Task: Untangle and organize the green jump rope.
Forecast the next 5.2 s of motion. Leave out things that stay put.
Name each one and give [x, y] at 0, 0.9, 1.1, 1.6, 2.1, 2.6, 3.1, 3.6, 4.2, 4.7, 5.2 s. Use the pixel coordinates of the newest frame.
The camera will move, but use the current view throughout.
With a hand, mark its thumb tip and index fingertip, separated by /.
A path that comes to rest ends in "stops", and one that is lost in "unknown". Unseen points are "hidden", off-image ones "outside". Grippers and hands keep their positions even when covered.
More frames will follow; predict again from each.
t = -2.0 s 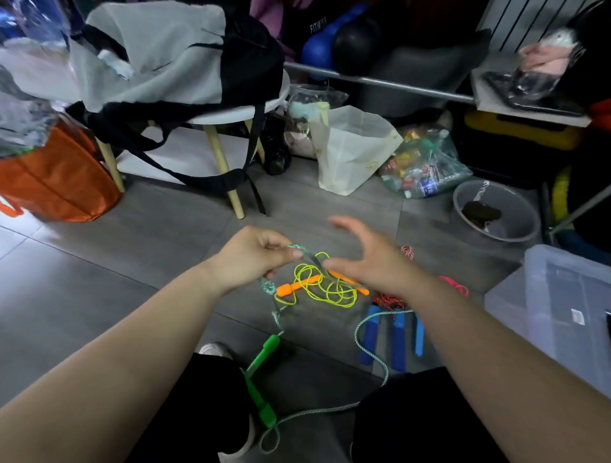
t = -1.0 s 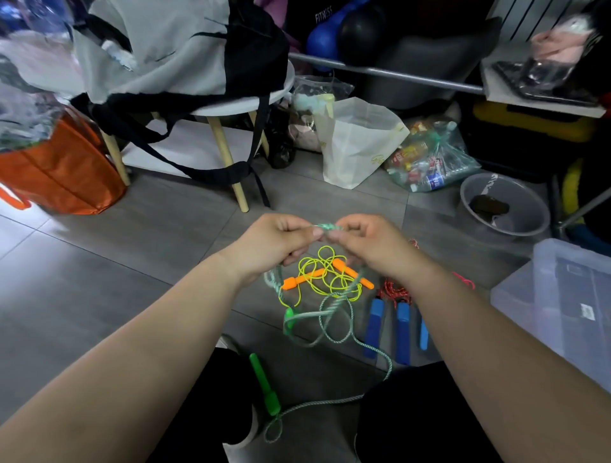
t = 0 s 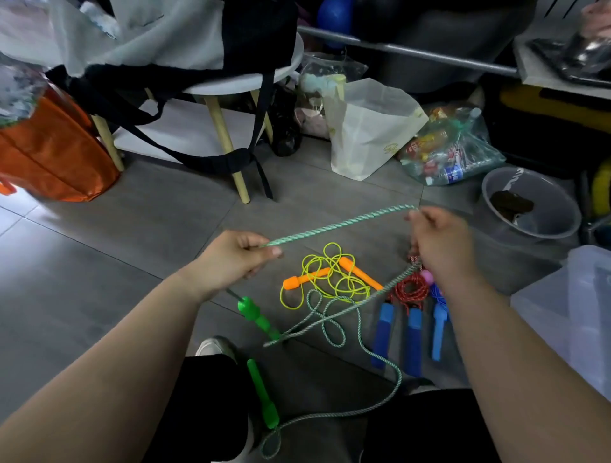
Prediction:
green jump rope: [329, 305] [330, 299] [318, 288] [298, 280] [302, 265] [292, 251] [291, 286] [286, 261] [289, 275] [305, 288] [308, 259]
left hand: [281, 249]/[276, 267] [279, 221]/[285, 233] [272, 211]/[277, 217] [281, 204]/[295, 192] [327, 238]/[329, 268] [250, 179]/[304, 185] [315, 238]/[335, 272] [309, 221]/[334, 206] [300, 224]/[309, 211] [330, 246]/[360, 259] [323, 218]/[348, 203]
right hand: [409, 209]/[397, 211] [401, 230]/[401, 230] [378, 239]/[389, 239] [304, 277]/[297, 269] [331, 241]/[325, 236] [314, 269]/[308, 273] [306, 267]/[298, 260] [321, 261]/[316, 269] [309, 273]/[293, 270] [345, 229]/[343, 218] [326, 242]/[320, 240]

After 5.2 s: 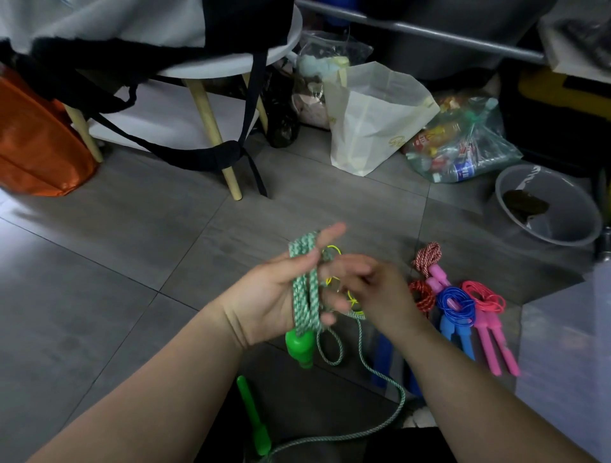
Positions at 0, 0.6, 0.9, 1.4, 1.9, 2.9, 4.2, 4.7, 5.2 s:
green jump rope: [305, 296] [282, 305] [300, 327] [291, 276] [284, 277] [264, 250] [266, 249] [296, 328] [296, 289]
left hand: [326, 255]/[358, 229] [290, 250]/[324, 268] [334, 271]/[358, 326] [292, 229]/[314, 213] [322, 318]/[333, 249] [209, 181]/[262, 185] [214, 182]/[282, 190] [303, 266]/[349, 327] [268, 210]/[353, 242]
right hand: [328, 267]/[320, 266] [309, 307]/[295, 302] [331, 271]/[322, 265] [318, 283]/[306, 281] [314, 315]/[298, 310] [292, 321]/[292, 315] [302, 316]/[301, 321] [323, 291]/[310, 287] [325, 275]/[319, 291]

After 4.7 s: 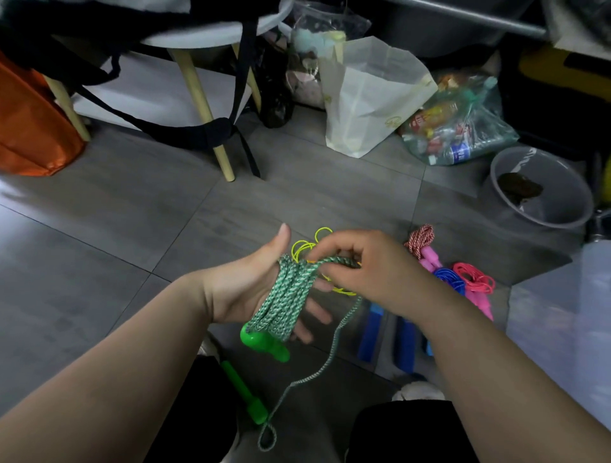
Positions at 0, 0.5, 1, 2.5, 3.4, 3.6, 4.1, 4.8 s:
green jump rope: [284, 301] [285, 263] [245, 239] [246, 239] [288, 284] [289, 290] [300, 273] [282, 227]
left hand: [290, 236]/[338, 301] [255, 178]/[343, 215] [215, 171]/[262, 175] [225, 176]/[268, 180] [292, 244]/[284, 266] [302, 250]/[300, 273] [310, 267]/[296, 274] [262, 213]/[262, 221]
right hand: [313, 266]/[299, 261] [316, 252]/[309, 267] [306, 305]/[292, 303] [283, 293]/[270, 284] [309, 246]/[279, 238] [291, 287]/[279, 264] [306, 256]/[298, 263] [326, 275]/[323, 272]

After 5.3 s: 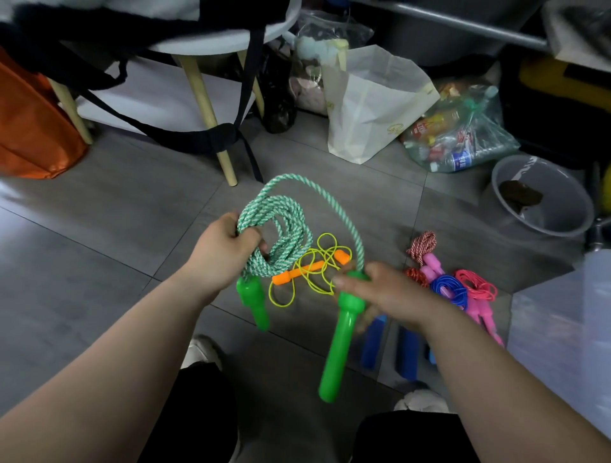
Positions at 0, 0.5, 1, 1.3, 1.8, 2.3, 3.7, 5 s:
green jump rope: [283, 239] [289, 248] [314, 254] [305, 240] [310, 240] [302, 234] [267, 248] [297, 272]
left hand: [261, 225]/[265, 237] [265, 234]/[265, 242] [299, 238]/[304, 241] [288, 229]/[295, 239] [300, 233]/[317, 246] [291, 227]/[305, 236] [244, 244]/[247, 251] [278, 258]/[282, 266]
right hand: [329, 281]/[335, 282] [349, 226]/[360, 214] [302, 244]/[329, 183] [326, 247]/[331, 193] [302, 272]/[297, 261] [312, 266]/[309, 242] [397, 229]/[393, 249] [338, 242]/[340, 237]

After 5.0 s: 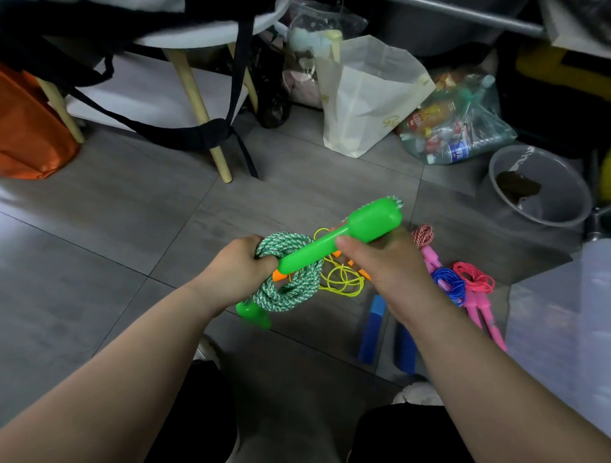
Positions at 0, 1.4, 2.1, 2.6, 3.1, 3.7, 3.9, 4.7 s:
green jump rope: [289, 269] [302, 262] [302, 242] [261, 227] [248, 224] [303, 246] [311, 249] [292, 238]
left hand: [270, 255]/[274, 264] [291, 239]/[299, 236] [287, 225]/[302, 230] [239, 207]/[244, 219] [223, 205]/[228, 213] [286, 226]/[289, 218] [294, 229]/[297, 221] [275, 225]/[279, 235]
right hand: [330, 238]/[332, 232] [298, 275]/[308, 258] [303, 282]/[306, 268] [353, 275]/[353, 260] [347, 295]/[355, 300] [356, 215]/[354, 226] [348, 221]/[354, 230] [317, 243]/[323, 225]

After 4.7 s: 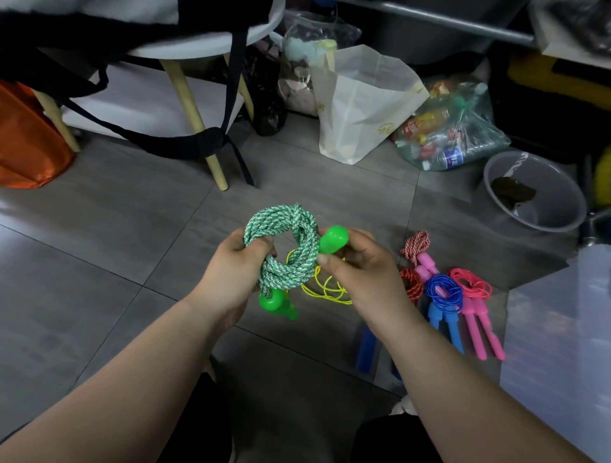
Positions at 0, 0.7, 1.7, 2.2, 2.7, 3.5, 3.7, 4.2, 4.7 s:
green jump rope: [284, 248] [291, 278] [294, 274] [305, 285] [285, 260] [297, 253] [308, 260] [276, 241] [283, 245]
left hand: [268, 235]/[271, 246] [287, 262]/[288, 268] [303, 272]/[300, 262] [298, 264]/[302, 244] [279, 246]/[282, 237] [299, 238]/[297, 228] [308, 243]/[314, 237] [269, 208]/[271, 205] [271, 219]/[280, 221]
right hand: [310, 253]/[316, 235] [305, 283]/[306, 264] [314, 279]/[305, 250] [310, 276]/[322, 243] [313, 263]/[318, 257] [352, 226]/[344, 207] [303, 282]/[292, 259] [315, 285]/[311, 250] [330, 308]/[317, 259]

